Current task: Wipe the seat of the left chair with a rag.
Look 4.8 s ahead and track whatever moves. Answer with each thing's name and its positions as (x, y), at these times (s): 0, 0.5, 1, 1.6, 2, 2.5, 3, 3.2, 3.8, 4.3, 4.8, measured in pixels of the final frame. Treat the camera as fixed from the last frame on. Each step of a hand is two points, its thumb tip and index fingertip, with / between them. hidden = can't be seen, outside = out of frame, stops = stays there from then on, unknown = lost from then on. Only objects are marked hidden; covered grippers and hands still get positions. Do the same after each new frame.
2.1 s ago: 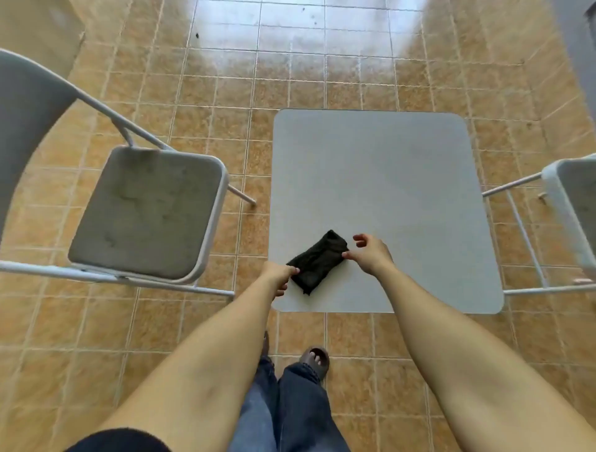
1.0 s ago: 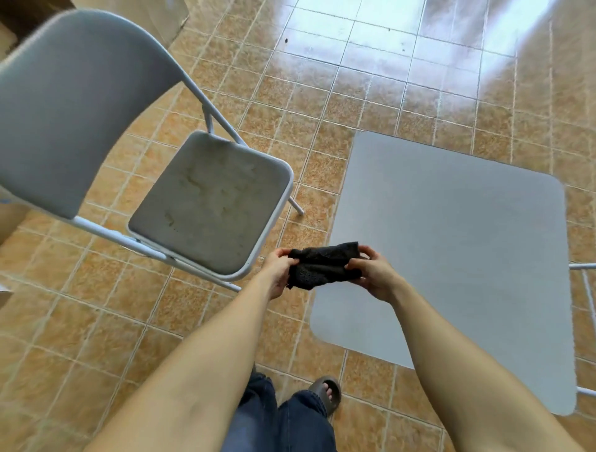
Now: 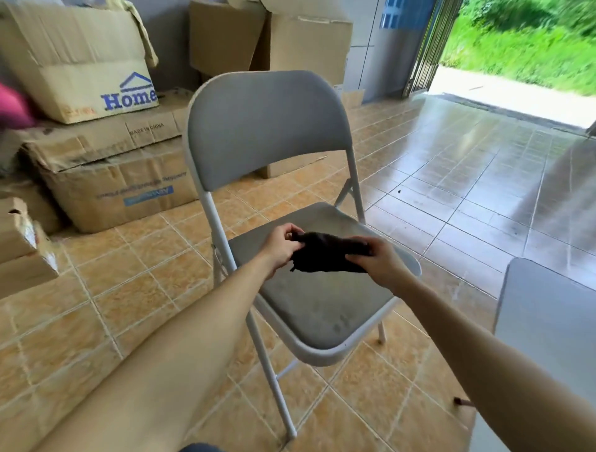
black rag: (327, 253) (309, 309) (298, 320) (294, 302) (319, 266) (284, 299) (274, 295) (310, 292) (257, 265) (276, 250) (363, 282)
left hand: (302, 249)/(304, 242) (271, 313)/(290, 298) (270, 308)/(253, 277) (267, 312)/(248, 283) (267, 315)/(247, 286) (269, 316)/(247, 287) (268, 318)/(248, 289) (273, 302)/(253, 274) (272, 293)/(253, 267) (271, 296)/(252, 269) (288, 274)/(270, 250)
right hand: (347, 261)/(336, 246) (327, 328)/(316, 299) (305, 330)/(290, 315) (296, 305)/(284, 294) (318, 265)/(317, 254) (291, 305)/(277, 303) (278, 298)/(264, 288) (315, 295)/(300, 279) (261, 260)/(246, 253) (280, 248)/(268, 241) (375, 284)/(359, 272)

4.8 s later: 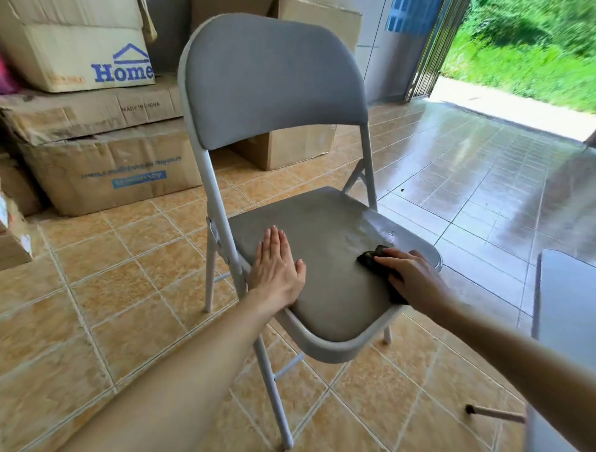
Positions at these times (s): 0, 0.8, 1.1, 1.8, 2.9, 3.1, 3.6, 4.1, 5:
black rag: (383, 268) (366, 252) (377, 222) (348, 199) (310, 210) (306, 248) (404, 248) (331, 324) (361, 304)
left hand: (297, 255)/(276, 227) (288, 231)/(270, 212) (272, 230)/(255, 212) (275, 227)/(257, 208) (269, 228)/(252, 210) (270, 230)/(254, 213) (291, 266)/(279, 240) (282, 274)/(278, 248) (315, 268)/(325, 256)
right hand: (397, 272)/(379, 258) (377, 252)/(362, 240) (385, 217)/(375, 215) (351, 189)/(349, 191) (316, 205)/(302, 198) (313, 254)/(297, 242) (404, 248)/(395, 240) (341, 336)/(323, 320) (362, 287)/(360, 283)

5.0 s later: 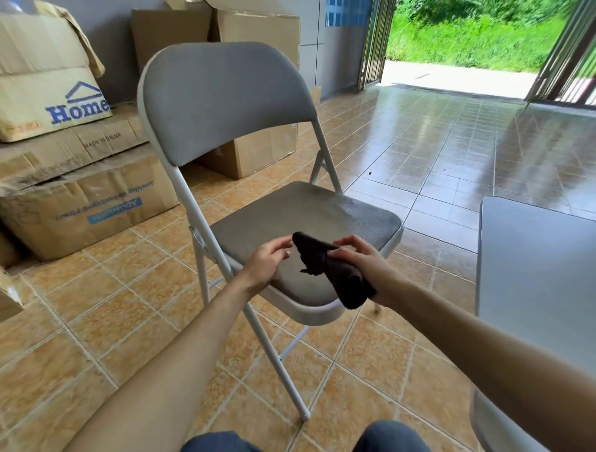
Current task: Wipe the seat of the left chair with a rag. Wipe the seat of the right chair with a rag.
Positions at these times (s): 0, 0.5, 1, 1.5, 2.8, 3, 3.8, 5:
black rag: (332, 268) (341, 255) (327, 238) outside hidden hidden hidden hidden
left hand: (290, 248)/(297, 238) (314, 242)/(309, 242) (304, 222)/(301, 218) outside unknown
right hand: (331, 254)/(329, 251) (343, 228)/(319, 248) (347, 225)/(340, 232) outside unknown

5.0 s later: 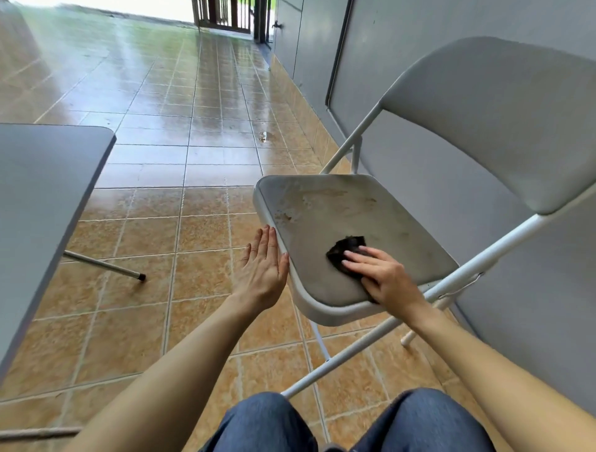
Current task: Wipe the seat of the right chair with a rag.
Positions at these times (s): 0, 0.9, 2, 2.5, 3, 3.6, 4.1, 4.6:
black rag: (348, 256) (313, 275) (286, 223) (283, 207) (287, 220) (340, 175) (302, 198) (373, 193)
left hand: (284, 252)/(270, 227) (283, 252)/(270, 227) (273, 233)/(262, 213) (275, 235)/(264, 213) (269, 220)/(257, 200) (268, 211)/(258, 190) (272, 206)/(259, 186) (294, 201)/(280, 181)
right hand: (368, 272)/(352, 260) (318, 287)/(304, 277) (289, 228)/(277, 221) (285, 212)/(274, 206) (285, 212)/(275, 210) (343, 170)/(343, 173) (301, 201)/(300, 195) (370, 188)/(373, 186)

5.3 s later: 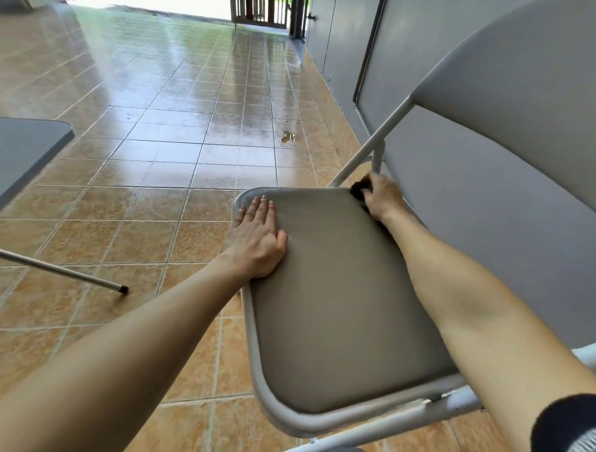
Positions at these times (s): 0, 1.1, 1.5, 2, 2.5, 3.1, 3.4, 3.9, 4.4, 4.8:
black rag: (361, 191) (348, 275) (525, 326) (375, 374) (410, 314) (349, 321) (344, 276) (331, 301) (268, 297) (280, 385)
left hand: (281, 225)/(269, 196) (294, 258)/(286, 221) (303, 286)/(292, 244) (297, 286)/(290, 246) (265, 290)/(253, 247) (258, 290)/(249, 250) (257, 288)/(249, 249) (245, 274)/(239, 239) (241, 273)/(240, 240) (233, 275)/(244, 263)
right hand: (364, 187)/(363, 185) (365, 277)/(357, 261) (474, 314)/(486, 296) (393, 345)/(398, 326) (409, 309)/(424, 305) (365, 331)/(359, 311) (343, 273)/(344, 265) (327, 298)/(327, 282) (261, 301)/(259, 291) (270, 370)/(262, 360)

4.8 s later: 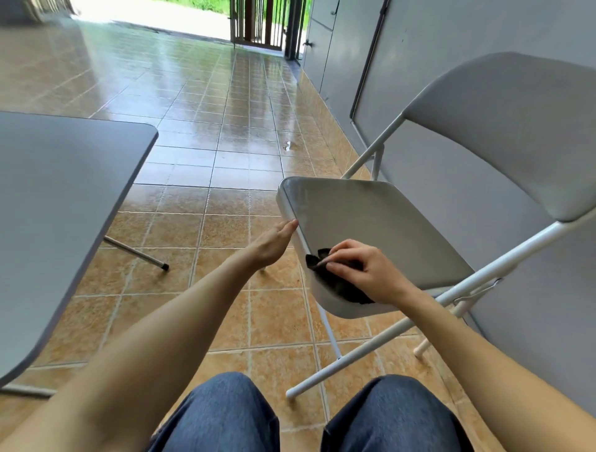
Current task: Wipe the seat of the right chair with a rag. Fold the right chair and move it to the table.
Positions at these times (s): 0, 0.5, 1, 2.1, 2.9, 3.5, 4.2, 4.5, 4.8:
black rag: (335, 275) (269, 237) (143, 197) (10, 247) outside stops
gray padded folding chair: (410, 233) (410, 233) (410, 233) (410, 233) (410, 233) (410, 233) (450, 180) (437, 176) (380, 176)
left hand: (296, 220)/(295, 220) (257, 214)/(268, 225) (97, 194)/(105, 188) outside (238, 47)/(239, 60) (535, 47)/(524, 70) (585, 160)/outside (573, 155)/outside (515, 155)/(520, 181)
right hand: (330, 266)/(322, 263) (259, 254)/(266, 193) (168, 181)/(160, 186) (14, 254)/(10, 217) (364, 78)/(357, 93) outside (567, 95)/(546, 105) (557, 94)/(538, 99) (508, 85)/(500, 81)

